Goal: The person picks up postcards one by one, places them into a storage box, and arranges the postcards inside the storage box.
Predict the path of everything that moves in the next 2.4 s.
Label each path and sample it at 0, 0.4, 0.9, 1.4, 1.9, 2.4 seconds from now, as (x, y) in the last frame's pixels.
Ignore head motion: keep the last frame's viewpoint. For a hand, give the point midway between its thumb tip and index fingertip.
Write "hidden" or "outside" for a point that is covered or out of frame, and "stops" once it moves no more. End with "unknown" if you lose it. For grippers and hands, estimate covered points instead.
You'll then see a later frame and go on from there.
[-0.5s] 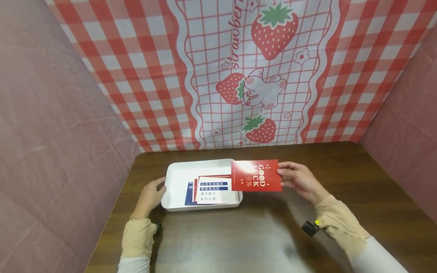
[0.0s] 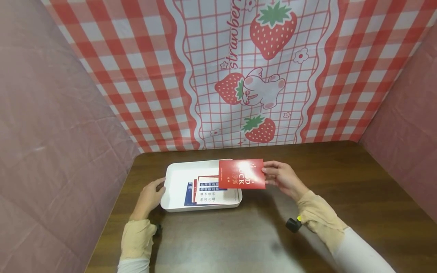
red GOOD LUCK postcard: (242, 174) (231, 177) (220, 184) (213, 193) stops
right hand: (265, 167) (253, 170) (241, 175) (238, 180) (238, 180) (241, 177)

